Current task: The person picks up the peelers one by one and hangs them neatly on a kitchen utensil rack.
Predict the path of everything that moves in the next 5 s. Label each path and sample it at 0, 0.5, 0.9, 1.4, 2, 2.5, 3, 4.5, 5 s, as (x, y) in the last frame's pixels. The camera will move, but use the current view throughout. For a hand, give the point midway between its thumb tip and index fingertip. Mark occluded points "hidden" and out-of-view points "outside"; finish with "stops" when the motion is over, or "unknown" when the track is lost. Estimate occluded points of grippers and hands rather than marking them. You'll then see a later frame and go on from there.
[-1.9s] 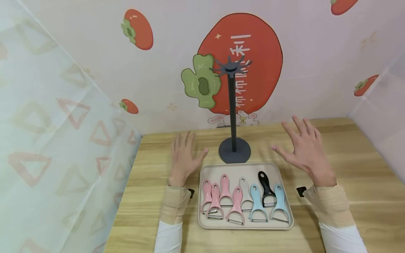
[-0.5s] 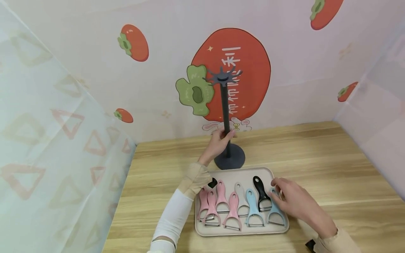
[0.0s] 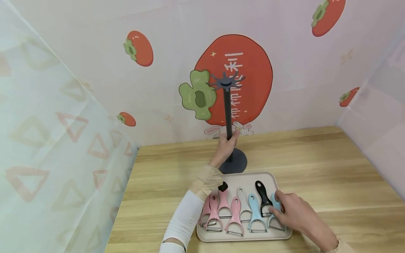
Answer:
light blue peeler: (276, 209) (276, 208) (277, 207) (277, 200) (278, 169) (275, 150) (273, 128) (256, 90) (251, 90)
right hand: (270, 208) (271, 206) (274, 206) (273, 199) (274, 170) (273, 148) (273, 125) (256, 86) (251, 85)

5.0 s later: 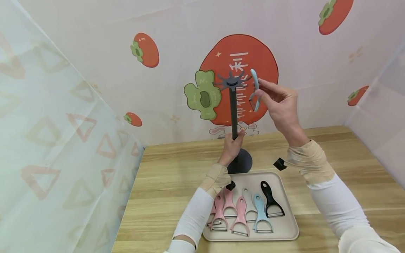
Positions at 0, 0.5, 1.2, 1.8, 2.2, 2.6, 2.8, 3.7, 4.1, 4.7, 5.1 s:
light blue peeler: (256, 90) (252, 91) (249, 94) (247, 96) stops
right hand: (256, 85) (252, 87) (248, 90) (247, 93) (246, 94) (245, 94) (246, 95) (255, 127) (257, 142) (261, 167) (263, 180)

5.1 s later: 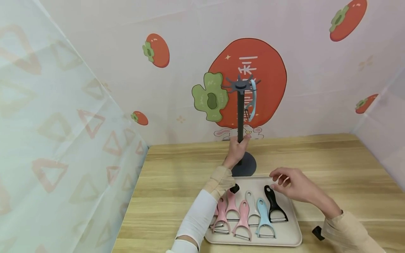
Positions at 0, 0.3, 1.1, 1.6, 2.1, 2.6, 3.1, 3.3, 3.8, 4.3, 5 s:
black peeler: (273, 204) (273, 204) (273, 201) (273, 200) (274, 199) (274, 191) (273, 177) (274, 168) (279, 148) (276, 134) (267, 120)
right hand: (268, 184) (267, 190) (269, 197) (270, 201) (271, 199) (270, 190) (269, 174) (271, 164) (278, 146) (275, 132) (266, 116)

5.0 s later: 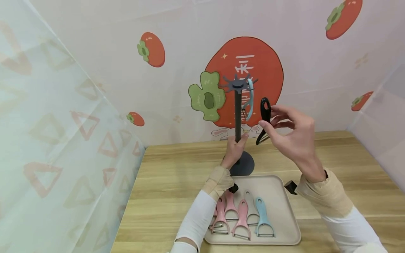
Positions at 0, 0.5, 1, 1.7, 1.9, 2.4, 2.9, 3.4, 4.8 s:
black peeler: (265, 119) (261, 111) (255, 105) (252, 104) (252, 104) (249, 105) stops
right hand: (264, 116) (259, 107) (253, 101) (250, 100) (250, 100) (248, 101) (247, 102) (250, 109) (260, 161)

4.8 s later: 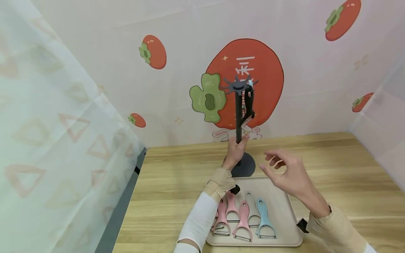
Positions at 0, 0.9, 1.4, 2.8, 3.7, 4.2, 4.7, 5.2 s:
light blue peeler: (265, 219) (265, 219) (265, 219) (268, 215) (272, 206) (271, 185) (276, 153) (276, 135)
right hand: (260, 162) (260, 194) (260, 203) (261, 210) (265, 203) (265, 181) (272, 150) (274, 132)

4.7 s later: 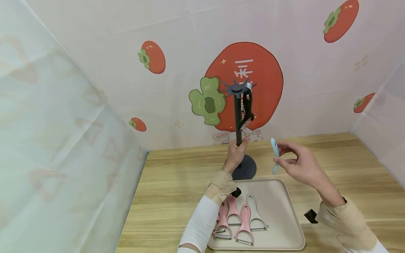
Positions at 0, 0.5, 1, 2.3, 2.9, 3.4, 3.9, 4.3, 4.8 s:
light blue peeler: (277, 155) (276, 137) (273, 123) (264, 94) (258, 90) (254, 91) (253, 91) (252, 93) (253, 96)
right hand: (272, 153) (273, 134) (270, 119) (262, 90) (255, 87) (251, 88) (249, 90) (247, 92) (246, 96)

